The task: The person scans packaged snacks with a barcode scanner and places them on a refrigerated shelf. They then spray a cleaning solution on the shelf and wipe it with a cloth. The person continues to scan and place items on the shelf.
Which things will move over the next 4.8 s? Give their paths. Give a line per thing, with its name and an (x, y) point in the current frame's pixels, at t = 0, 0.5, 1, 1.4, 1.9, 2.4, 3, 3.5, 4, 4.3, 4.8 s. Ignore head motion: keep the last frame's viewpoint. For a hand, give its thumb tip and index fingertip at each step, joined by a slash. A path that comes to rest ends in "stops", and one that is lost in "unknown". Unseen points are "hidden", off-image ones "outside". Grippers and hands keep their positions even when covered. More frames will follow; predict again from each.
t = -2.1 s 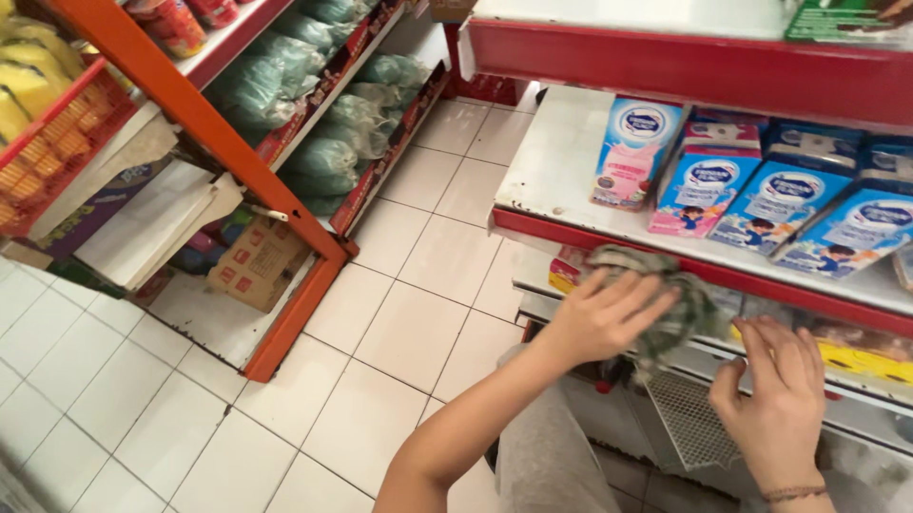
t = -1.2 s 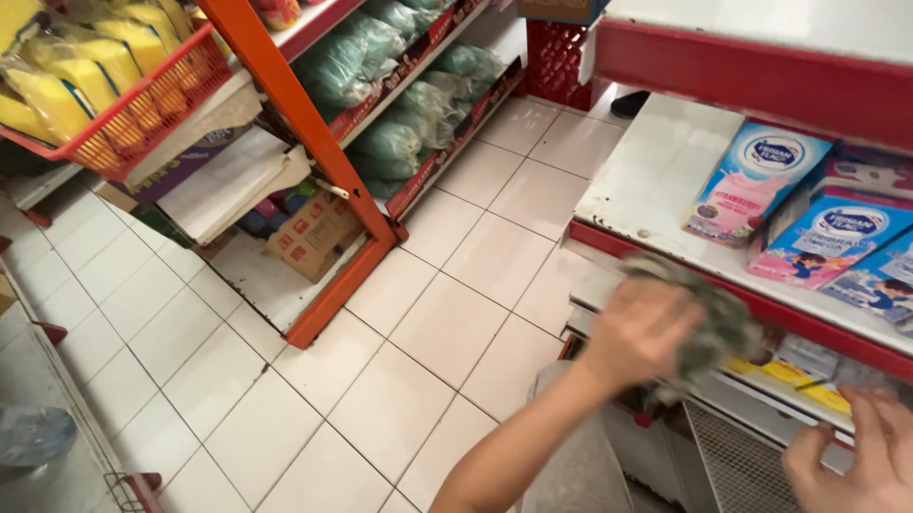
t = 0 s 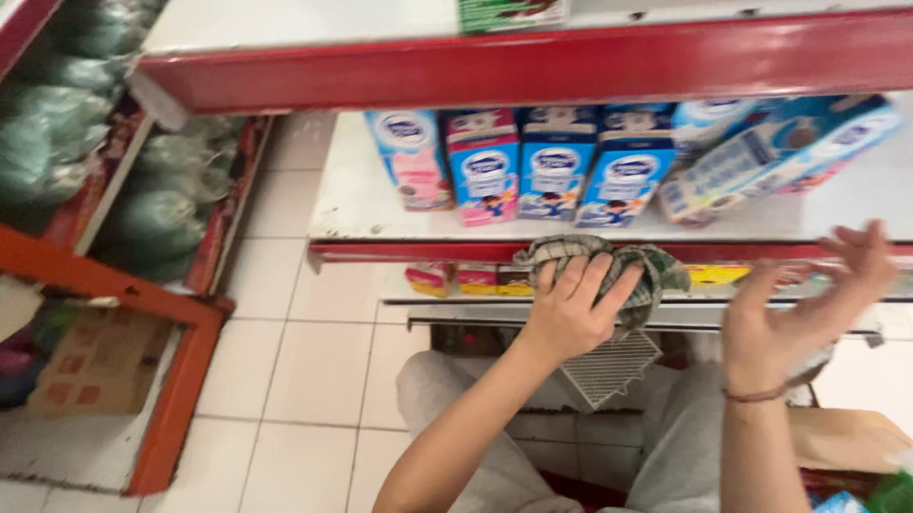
green checked cleaning cloth: (616, 274) (629, 261) (619, 257) (695, 244) (560, 246) (606, 248) (803, 247) (891, 261) (881, 264) outside outside
tall blue and white full cream milk carton: (775, 160) (788, 156) (757, 154) stops
left hand: (611, 299)/(636, 267) (670, 300)/(685, 280) (664, 303)/(676, 285) (724, 286)/(745, 252) (559, 268)/(559, 260) (601, 278)/(624, 260) (781, 290)/(827, 258) (873, 293)/outside outside outside outside
right hand: (772, 279)/(868, 237) (686, 207)/(785, 184) (664, 218)/(752, 191) (767, 235)/(819, 210) (744, 274)/(783, 252) (739, 274)/(779, 257) (889, 301)/outside outside outside outside outside

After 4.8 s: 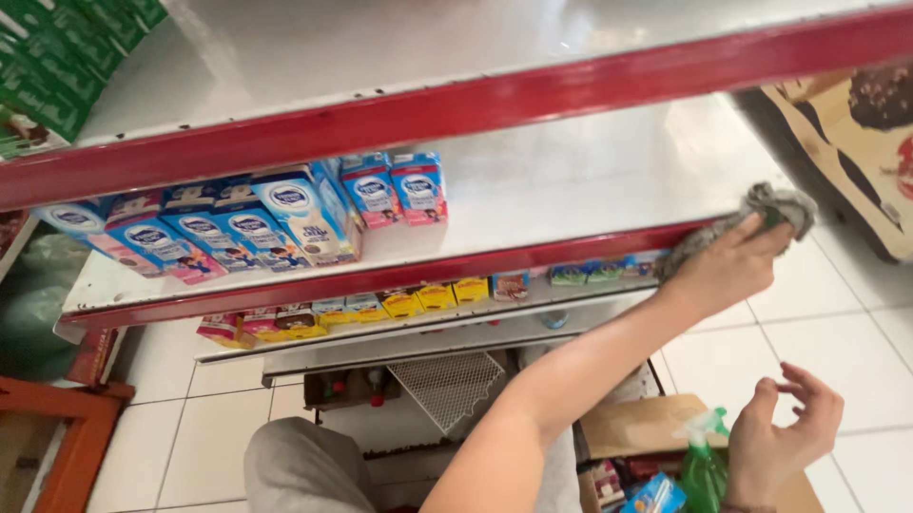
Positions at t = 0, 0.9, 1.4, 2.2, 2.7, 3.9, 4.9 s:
green checked cleaning cloth: (753, 222) outside outside outside outside outside hidden
small blue milk carton with straw: (653, 496) (678, 491) (680, 503) outside outside (528, 428) (219, 421)
black handheld barcode scanner: hidden outside outside outside outside (400, 475) outside
left hand: (751, 264)/(755, 249) outside/(677, 501) outside/(684, 481) outside outside outside/(462, 482) outside/(186, 494)
right hand: (767, 388)/(777, 381) outside outside outside outside (538, 420)/(521, 403) (210, 409)/(213, 412)

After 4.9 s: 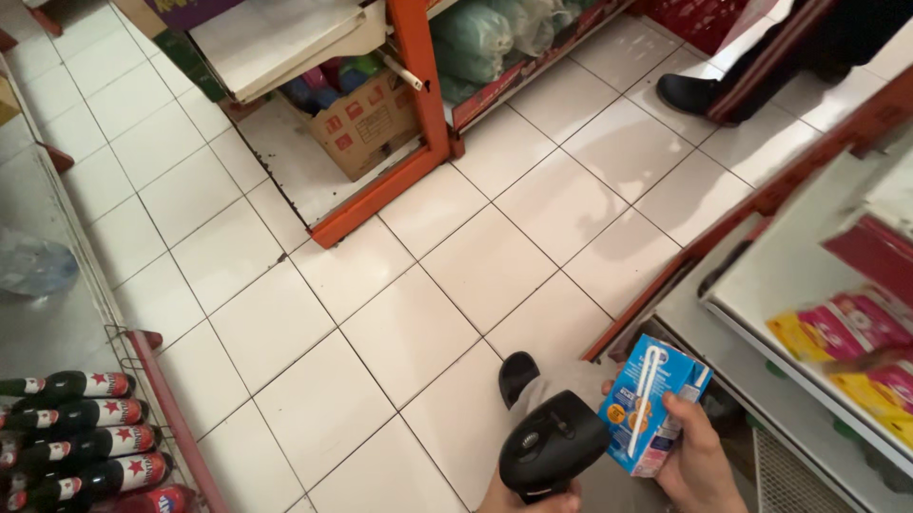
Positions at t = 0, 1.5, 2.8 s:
small blue milk carton with straw: (653, 403) (545, 247) (796, 466)
black handheld barcode scanner: (551, 446) (453, 301) hidden
left hand: (577, 502)/(569, 428) (489, 359)/(493, 320) unknown
right hand: (670, 395)/(632, 370) (544, 255)/(535, 196) (799, 465)/(761, 446)

